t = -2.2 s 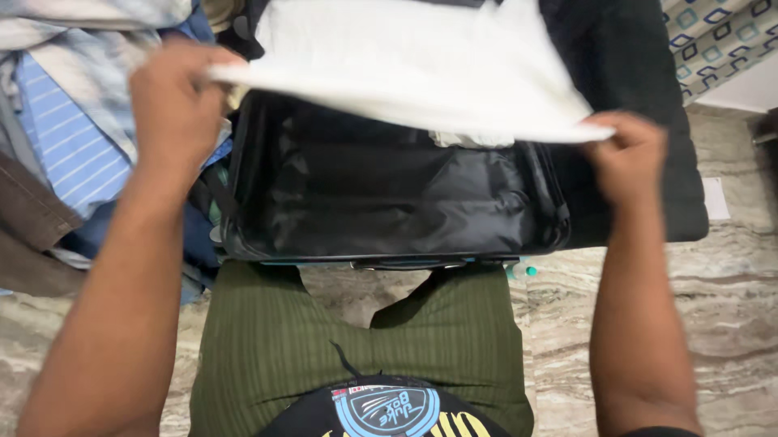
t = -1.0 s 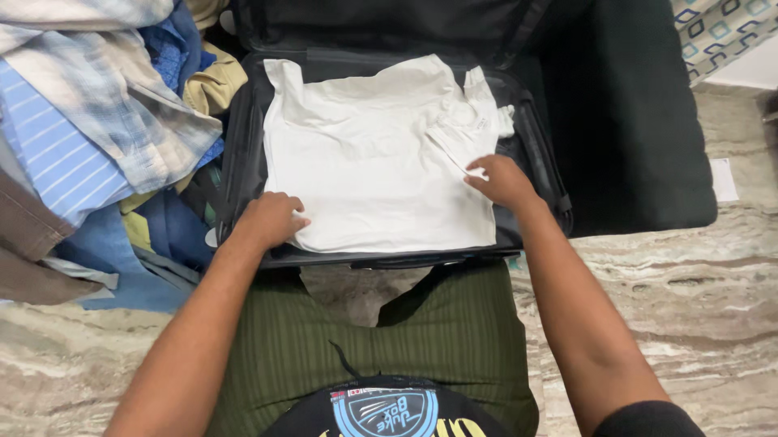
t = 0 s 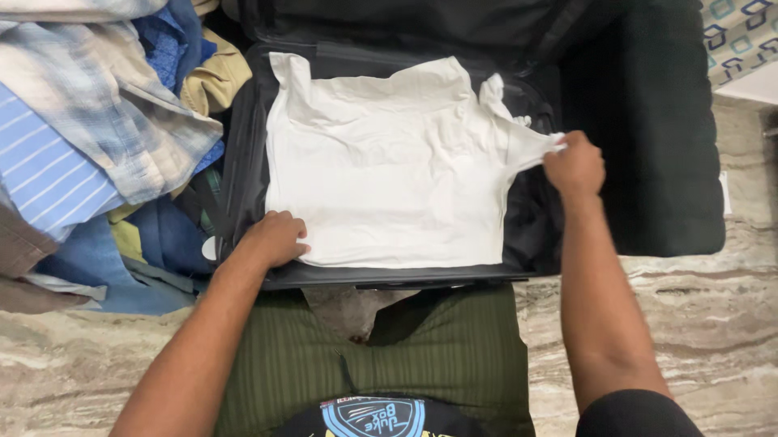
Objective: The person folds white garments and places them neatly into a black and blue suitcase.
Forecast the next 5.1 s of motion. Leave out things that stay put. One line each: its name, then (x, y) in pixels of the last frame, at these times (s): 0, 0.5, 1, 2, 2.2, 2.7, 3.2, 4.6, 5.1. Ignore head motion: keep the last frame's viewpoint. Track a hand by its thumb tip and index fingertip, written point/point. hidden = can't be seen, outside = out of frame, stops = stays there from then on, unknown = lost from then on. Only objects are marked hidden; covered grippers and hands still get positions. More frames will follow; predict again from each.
white tank top: (389, 172) (402, 174) (399, 172) (401, 168) (401, 170) (400, 164) (397, 157) (404, 148) (405, 161)
left hand: (306, 250)/(301, 237) (303, 251)/(299, 237) (307, 252)/(303, 240) (307, 253)/(302, 241) (307, 254)/(301, 241) (310, 272)/(312, 238) (296, 232)/(295, 223) (291, 199)/(286, 190) (294, 214)/(290, 205)
right hand: (555, 155)/(562, 144) (584, 162)/(585, 145) (501, 116)/(512, 85) (562, 95)/(567, 103) (579, 113)/(587, 102) (499, 196)/(498, 183) (472, 268)/(478, 246) (500, 197)/(503, 193) (499, 200)/(497, 198)

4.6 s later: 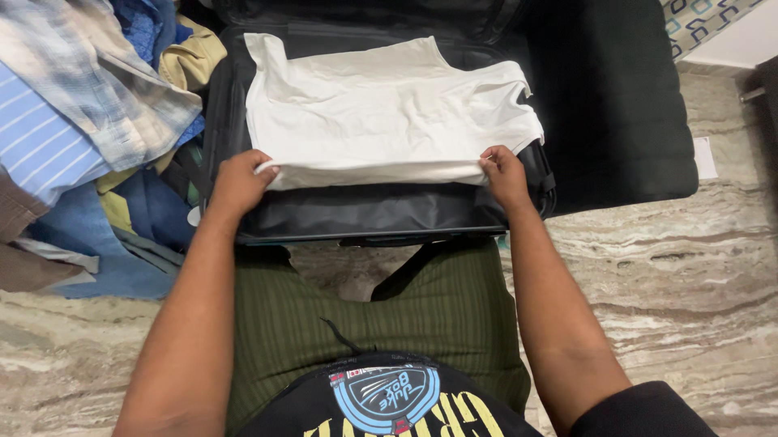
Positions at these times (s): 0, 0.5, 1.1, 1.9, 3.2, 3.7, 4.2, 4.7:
white tank top: (383, 119) (385, 133) (385, 133) (385, 129) (389, 132) (384, 138) (383, 141) (390, 131)
left hand: (278, 174)/(273, 167) (282, 191)/(278, 184) (261, 191)/(271, 175) (265, 167)/(243, 163) (268, 206)/(267, 200) (265, 211)/(265, 203) (265, 203)/(265, 196) (265, 170)/(264, 159)
right hand: (480, 163)/(482, 159) (479, 166)/(478, 164) (480, 185)/(481, 161) (472, 175)/(479, 150) (487, 183)/(479, 175) (488, 188)/(481, 187) (498, 180)/(492, 177) (494, 149)/(497, 134)

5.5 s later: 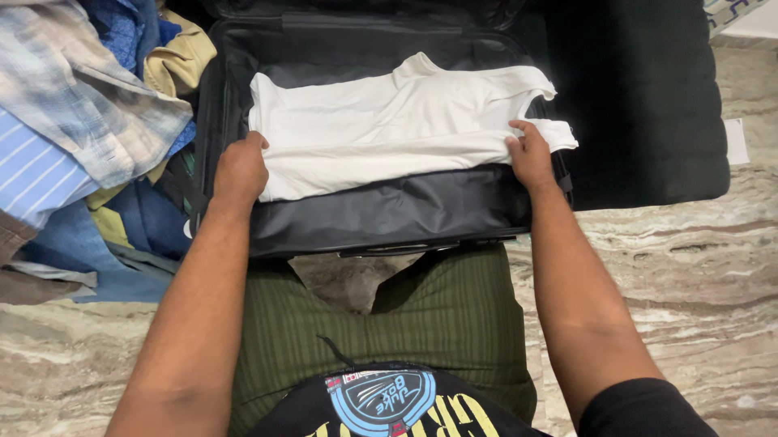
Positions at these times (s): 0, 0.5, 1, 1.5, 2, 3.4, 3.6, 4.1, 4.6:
white tank top: (399, 127) (401, 127) (400, 129) (394, 136) (395, 145) (384, 163) stops
left hand: (255, 155)/(262, 143) (296, 168)/(289, 146) (289, 181)/(292, 182) (271, 193)/(285, 187) (260, 205)/(287, 195) (261, 209)/(278, 191) (266, 224)/(283, 207) (268, 207)/(277, 199) (253, 186)/(264, 173)
right hand: (507, 141)/(512, 124) (505, 150)/(502, 135) (490, 169)/(485, 158) (490, 179)/(487, 164) (506, 186)/(500, 182) (511, 176)/(507, 170) (508, 181)/(505, 174) (506, 167)/(506, 162) (501, 165)/(512, 156)

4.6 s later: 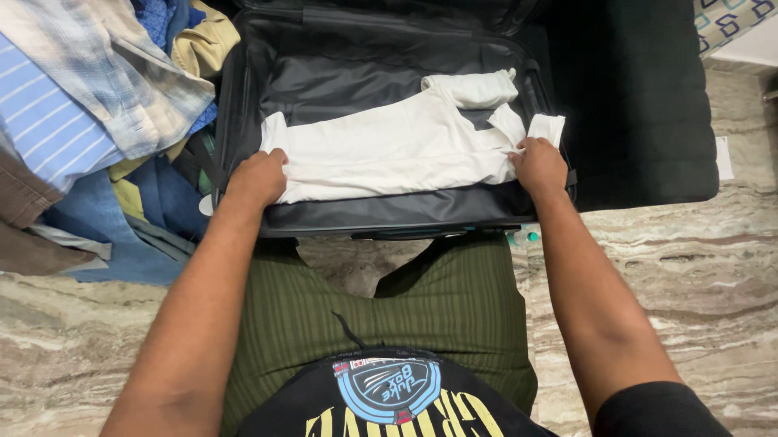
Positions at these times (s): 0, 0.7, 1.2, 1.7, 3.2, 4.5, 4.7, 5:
white tank top: (399, 153) (392, 155) (398, 162) (400, 162) (396, 171) (396, 189) stops
left hand: (274, 169)/(283, 157) (271, 175)/(269, 167) (273, 171)/(273, 156) (307, 208)/(314, 181) (289, 192)/(292, 189) (278, 185)/(283, 177) (278, 183)/(283, 178) (284, 180)/(288, 171)
right hand: (510, 156)/(520, 149) (482, 181)/(489, 154) (510, 197)/(524, 176) (485, 209)/(483, 181) (494, 177)/(490, 171) (504, 178)/(497, 166) (499, 176)/(495, 161) (495, 179)/(497, 155)

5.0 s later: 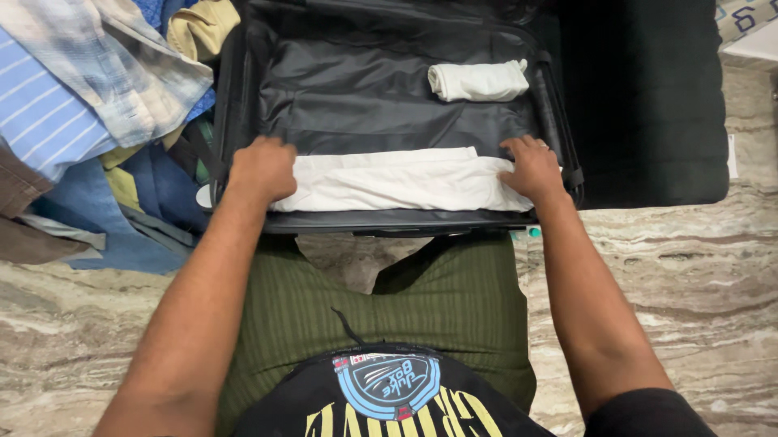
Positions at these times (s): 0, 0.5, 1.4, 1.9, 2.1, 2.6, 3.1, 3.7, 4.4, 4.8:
white tank top: (401, 182) (399, 181) (398, 176) (391, 182) (389, 180) (357, 170) (338, 173) (337, 181) (346, 179) (369, 186)
left hand: (286, 172)/(290, 163) (309, 215)/(318, 180) (292, 174)/(295, 161) (295, 202)/(295, 175) (294, 193)/(297, 168) (226, 178)/(246, 149) (192, 180)/(208, 155) (185, 168)/(190, 140) (201, 168)/(166, 136) (261, 153)/(243, 121)
right hand: (501, 174)/(503, 150) (475, 213)/(472, 180) (490, 160)/(494, 149) (438, 201)/(434, 163) (446, 200)/(440, 168) (457, 192)/(449, 162) (495, 175)/(490, 166) (392, 193)/(392, 155) (253, 212)/(268, 178) (331, 157)/(321, 154)

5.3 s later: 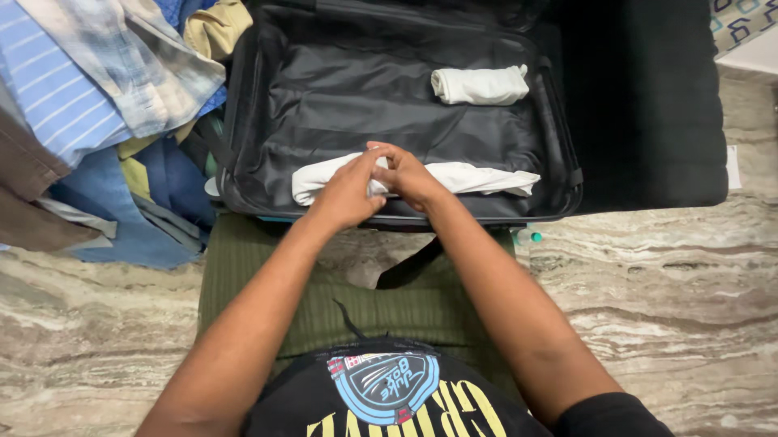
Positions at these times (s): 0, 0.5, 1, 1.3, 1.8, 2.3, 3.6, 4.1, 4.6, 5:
white tank top: (419, 178) (418, 179) (415, 181) (415, 181) (414, 182) (411, 182) (393, 172) (419, 172) (442, 176) (438, 182)
left hand: (377, 194)/(379, 151) (321, 185)/(307, 164) (327, 196)/(311, 173) (328, 195)/(312, 174) (330, 196)/(314, 177) (330, 195)/(314, 175) (320, 145)/(312, 129) (387, 166)/(394, 136) (378, 192)/(373, 170) (382, 194)/(373, 168)
right hand: (373, 165)/(367, 147) (384, 181)/(375, 147) (383, 185)/(386, 153) (382, 189)/(395, 156) (406, 185)/(402, 161) (409, 179)/(399, 172) (362, 208)/(362, 174) (399, 166)/(403, 146) (485, 181)/(485, 156) (480, 188)/(494, 161)

